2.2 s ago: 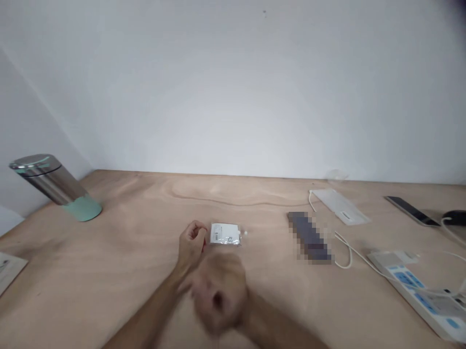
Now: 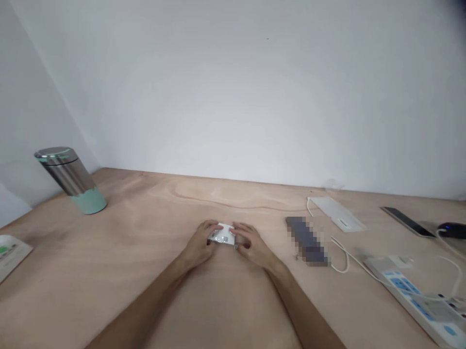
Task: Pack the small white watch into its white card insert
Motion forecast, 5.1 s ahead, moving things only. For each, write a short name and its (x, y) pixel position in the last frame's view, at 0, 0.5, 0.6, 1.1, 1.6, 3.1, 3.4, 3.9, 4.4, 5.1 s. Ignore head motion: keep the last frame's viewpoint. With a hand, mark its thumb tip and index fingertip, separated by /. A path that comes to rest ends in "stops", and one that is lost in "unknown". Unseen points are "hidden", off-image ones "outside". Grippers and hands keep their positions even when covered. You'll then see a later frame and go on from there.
white card insert in clear sleeve: (222, 235) (222, 228) (223, 228) (228, 226) (228, 229) (228, 225) (229, 221) (229, 228) (225, 232) (225, 233)
left hand: (210, 242)/(223, 228) (216, 231)/(212, 223) (218, 229)/(212, 222) (218, 225)/(212, 224) (215, 229)/(217, 222) (209, 219)/(218, 222) (213, 223)/(214, 219) (213, 232)/(219, 225) (221, 236)/(219, 230) (220, 235)/(220, 231)
right hand: (243, 246)/(230, 230) (240, 242)/(229, 224) (237, 239)/(230, 224) (238, 229)/(233, 227) (240, 227)/(241, 215) (240, 228)/(234, 222) (241, 225)/(239, 224) (240, 226)/(242, 220) (233, 236)/(234, 227) (244, 232)/(239, 230)

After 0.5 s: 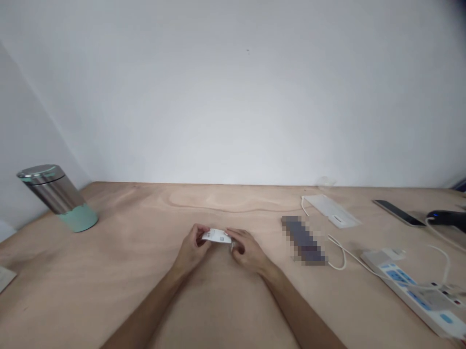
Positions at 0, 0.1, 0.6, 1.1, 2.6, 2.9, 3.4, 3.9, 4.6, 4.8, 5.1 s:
white card insert in clear sleeve: (217, 236) (218, 236) (223, 233) (223, 236) (223, 232) (224, 228) (225, 235) (220, 239) stops
left hand: (211, 240)/(207, 232) (212, 237)/(206, 230) (212, 233)/(207, 232) (210, 237)/(212, 229) (203, 227)/(212, 230) (208, 231)/(208, 226) (209, 240)/(214, 232) (217, 244)/(214, 237) stops
right hand: (236, 249)/(224, 231) (233, 245)/(225, 231) (233, 235)/(229, 233) (235, 233)/(236, 221) (236, 234)/(229, 228) (236, 231)/(234, 229) (236, 232)/(237, 226) (229, 243)/(229, 233) (240, 237)/(235, 236) (235, 241)/(231, 234) (234, 239)/(230, 233)

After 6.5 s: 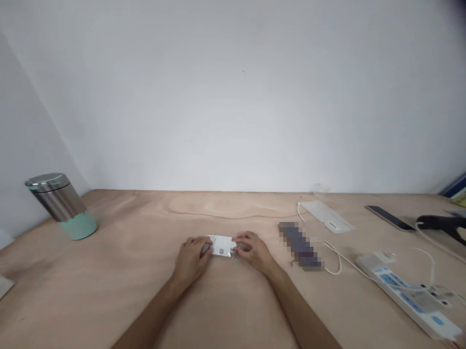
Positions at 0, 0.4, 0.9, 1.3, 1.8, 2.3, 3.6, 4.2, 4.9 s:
white card insert in clear sleeve: (219, 246) (217, 245) (217, 245) (219, 244) (213, 247) (209, 245) (193, 240) stops
small white watch: hidden (233, 246) (234, 246) (234, 248) (226, 252) (221, 252) (226, 244) (227, 247) (228, 249)
left hand: (210, 248)/(212, 243) (208, 247)/(211, 243) (209, 247)/(211, 243) (208, 249)/(211, 243) (216, 252)/(208, 244) (212, 252)/(208, 244) (216, 253)/(219, 242) (213, 254)/(224, 247) (220, 263)/(228, 260)
right hand: (236, 248)/(232, 242) (240, 246)/(234, 238) (233, 251)/(230, 242) (237, 250)/(232, 241) (227, 253)/(223, 249) (225, 256)/(218, 250) (233, 239)/(231, 237) (232, 239)/(231, 241) (232, 239)/(228, 238)

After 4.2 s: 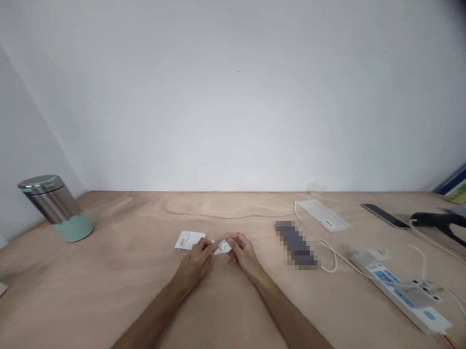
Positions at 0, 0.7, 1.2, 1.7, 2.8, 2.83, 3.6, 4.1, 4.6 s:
left hand: (210, 254)/(220, 247) (216, 263)/(224, 259) (222, 262)/(222, 262) (219, 254)/(218, 247) (217, 252)/(217, 241) (216, 252)/(217, 241) (212, 251)/(216, 246) (211, 246)/(212, 240) (211, 252)/(213, 242)

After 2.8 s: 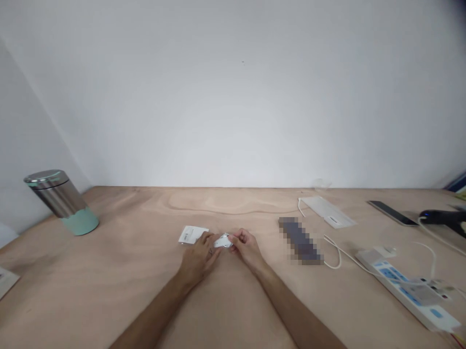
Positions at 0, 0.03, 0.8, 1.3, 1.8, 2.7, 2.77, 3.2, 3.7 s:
left hand: (220, 247)/(220, 236) (219, 247)/(220, 236) (215, 246)/(219, 241) (214, 241)/(215, 236) (214, 247)/(216, 238) (217, 250)/(217, 238) (216, 251)/(219, 239) (216, 249)/(222, 239) (201, 242)/(207, 227)

